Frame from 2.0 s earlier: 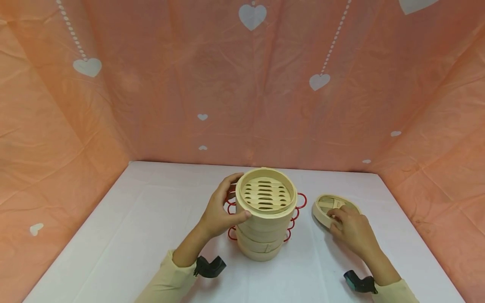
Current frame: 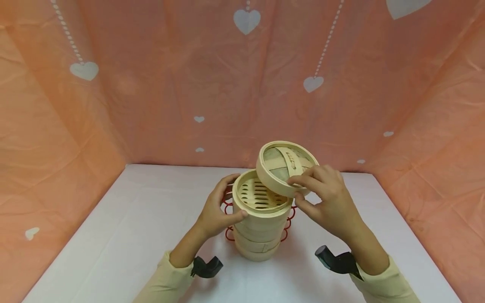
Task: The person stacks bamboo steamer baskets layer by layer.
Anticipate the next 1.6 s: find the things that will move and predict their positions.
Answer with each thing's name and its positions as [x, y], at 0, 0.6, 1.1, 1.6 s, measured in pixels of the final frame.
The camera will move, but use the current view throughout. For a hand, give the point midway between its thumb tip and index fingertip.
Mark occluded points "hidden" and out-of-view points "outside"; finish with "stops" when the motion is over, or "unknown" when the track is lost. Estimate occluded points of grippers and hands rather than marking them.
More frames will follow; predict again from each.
round bamboo steamer lid: [287, 167] [268, 180] [263, 183] [263, 184]
right hand: [291, 190] [273, 204] [268, 206] [268, 208]

